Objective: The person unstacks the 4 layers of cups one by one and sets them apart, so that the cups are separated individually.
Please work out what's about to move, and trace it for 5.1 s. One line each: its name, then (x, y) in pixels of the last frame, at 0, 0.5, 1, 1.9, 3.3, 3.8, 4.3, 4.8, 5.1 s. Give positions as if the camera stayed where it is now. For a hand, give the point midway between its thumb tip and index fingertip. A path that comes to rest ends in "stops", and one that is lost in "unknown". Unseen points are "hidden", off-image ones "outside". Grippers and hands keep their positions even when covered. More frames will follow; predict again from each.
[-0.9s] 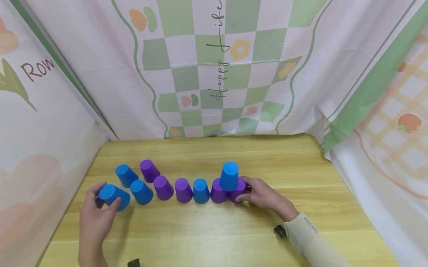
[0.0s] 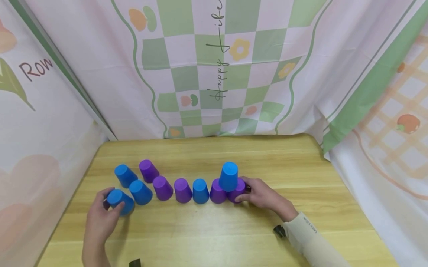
blue plastic cup: (120, 202) (124, 202) (124, 202) (123, 203) (129, 201) stops
left hand: (126, 195) (128, 196) (129, 197) (128, 196) (126, 180) (160, 176) (196, 172) (220, 171) (231, 167)

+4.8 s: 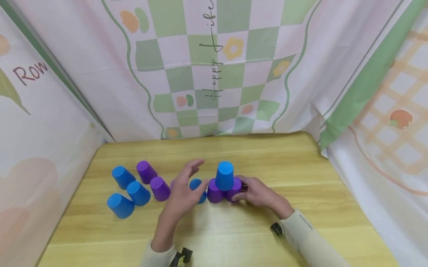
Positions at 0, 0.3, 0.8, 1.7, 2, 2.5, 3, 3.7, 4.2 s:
blue plastic cup: (225, 176) (225, 176) (225, 176) (224, 174) (218, 174) (195, 173) (174, 179) (143, 191) (140, 201)
left hand: (216, 171) (226, 167) (235, 164) (236, 169) (230, 168) (206, 167) (184, 172) (155, 185) (151, 194)

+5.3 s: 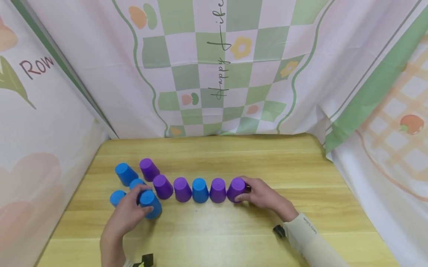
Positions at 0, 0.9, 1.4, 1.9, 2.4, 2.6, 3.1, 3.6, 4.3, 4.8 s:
left hand: (161, 198) (162, 200) (162, 198) (162, 192) (161, 184) (164, 182) (172, 181) (186, 180) (194, 182) (195, 183)

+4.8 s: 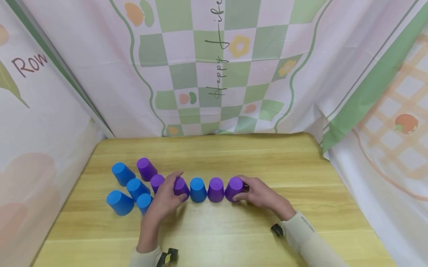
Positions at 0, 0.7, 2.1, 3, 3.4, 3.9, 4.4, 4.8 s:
purple plastic cup: (181, 188) (181, 189) (176, 197) (161, 215) (151, 221) (145, 228) (153, 229) (152, 230)
left hand: (193, 183) (191, 184) (187, 192) (173, 212) (163, 219) (156, 228) (161, 228) (160, 231)

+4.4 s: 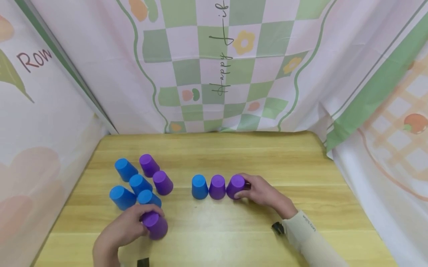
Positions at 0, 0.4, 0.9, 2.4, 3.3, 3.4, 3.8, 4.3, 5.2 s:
blue plastic cup: (199, 187) (199, 187) (199, 187) (199, 187) (199, 187) (199, 187) (200, 185) (198, 182) (188, 165)
left hand: (163, 224) (162, 227) (166, 228) (201, 175) (207, 179) (207, 179) (209, 183) (207, 180) (197, 163)

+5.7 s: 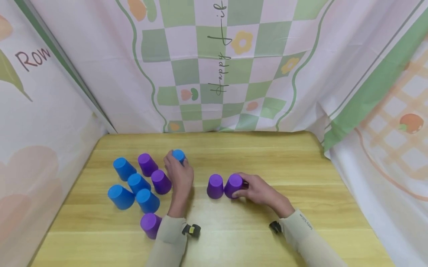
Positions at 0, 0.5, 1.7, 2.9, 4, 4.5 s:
blue plastic cup: (179, 157) (174, 153) (169, 152) stops
left hand: (187, 155) (182, 151) (176, 151) (180, 144) (209, 158) (228, 181)

